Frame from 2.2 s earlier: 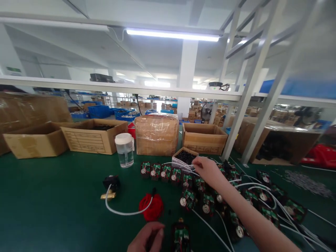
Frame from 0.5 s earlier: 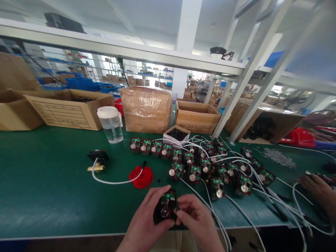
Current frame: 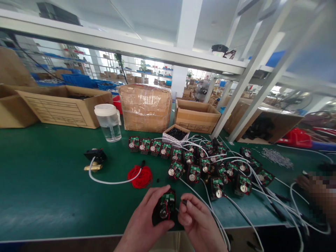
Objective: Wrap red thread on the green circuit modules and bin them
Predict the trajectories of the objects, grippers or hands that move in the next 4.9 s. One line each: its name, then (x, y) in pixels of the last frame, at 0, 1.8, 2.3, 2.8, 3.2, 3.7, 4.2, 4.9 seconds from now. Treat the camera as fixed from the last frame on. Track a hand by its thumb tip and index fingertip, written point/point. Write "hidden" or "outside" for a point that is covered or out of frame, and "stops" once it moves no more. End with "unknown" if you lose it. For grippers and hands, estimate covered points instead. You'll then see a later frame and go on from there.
left hand: (161, 221)/(170, 189) (165, 216)/(172, 195) (162, 212)/(170, 189) (160, 217)/(170, 189) (161, 217)/(170, 190) (163, 215)/(171, 191) (161, 218)/(170, 190) (164, 215)/(171, 191)
right hand: (189, 203)/(183, 199) (194, 194)/(194, 201) (174, 209)/(168, 209) (171, 207)/(169, 211) (171, 207)/(170, 208) (174, 207)/(173, 211) (173, 208)/(169, 211) (174, 209)/(170, 210)

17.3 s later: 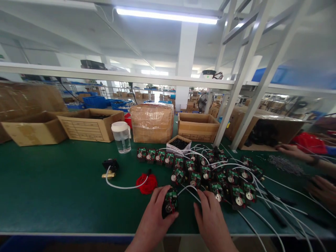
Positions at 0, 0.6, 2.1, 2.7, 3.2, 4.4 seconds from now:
strand of red thread: hidden hidden (151, 169) (171, 168) (176, 191) (174, 193)
left hand: (171, 212)/(171, 186) (134, 192)/(136, 181) (140, 188)/(145, 187) (146, 185)/(147, 177) (164, 182)/(180, 191) (173, 194)/(175, 196)
right hand: (196, 203)/(197, 191) (192, 196)/(189, 188) (156, 165)/(157, 166) (174, 164)/(176, 164) (178, 190)/(178, 187) (175, 198)/(173, 194)

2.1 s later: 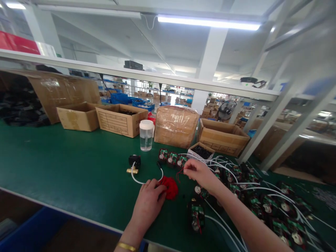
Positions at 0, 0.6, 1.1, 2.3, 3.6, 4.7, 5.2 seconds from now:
strand of red thread: (178, 175) (209, 181) (215, 209) (206, 209) (203, 214) (202, 213) (206, 226)
left hand: (163, 191)/(167, 192) (174, 191)/(173, 182) (203, 195)/(216, 210) (208, 211)/(206, 213) (198, 216)/(200, 217) (198, 213)/(199, 214) (201, 225)/(203, 228)
right hand: (184, 171)/(185, 173) (214, 177)/(214, 177) (218, 209)/(216, 205) (207, 215)/(204, 209) (208, 217)/(210, 217) (206, 216)/(208, 217) (212, 228)/(214, 229)

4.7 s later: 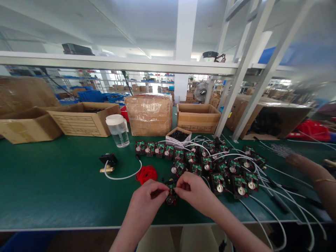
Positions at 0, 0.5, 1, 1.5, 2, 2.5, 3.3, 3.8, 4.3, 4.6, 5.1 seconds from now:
strand of red thread: (172, 190) (174, 200) (174, 195) (175, 234) (178, 220) (176, 212) (173, 199) (172, 198) (171, 192) (170, 186) (171, 184)
left hand: (167, 191)/(169, 192) (169, 201)/(172, 202) (157, 188)/(159, 186) (151, 216)/(172, 211) (157, 218)/(180, 211) (159, 210)/(178, 209) (170, 202)/(172, 199) (165, 199)/(169, 201) (164, 192)/(169, 193) (164, 188)/(167, 189) (164, 185)/(167, 186)
right hand: (177, 191)/(178, 192) (180, 200)/(182, 200) (177, 194)/(178, 195) (179, 244)/(179, 241) (189, 224)/(185, 229) (184, 217)/(182, 221) (179, 196)/(177, 198) (179, 194)/(177, 196) (178, 189)/(177, 191) (177, 186)/(176, 189) (177, 182)/(176, 186)

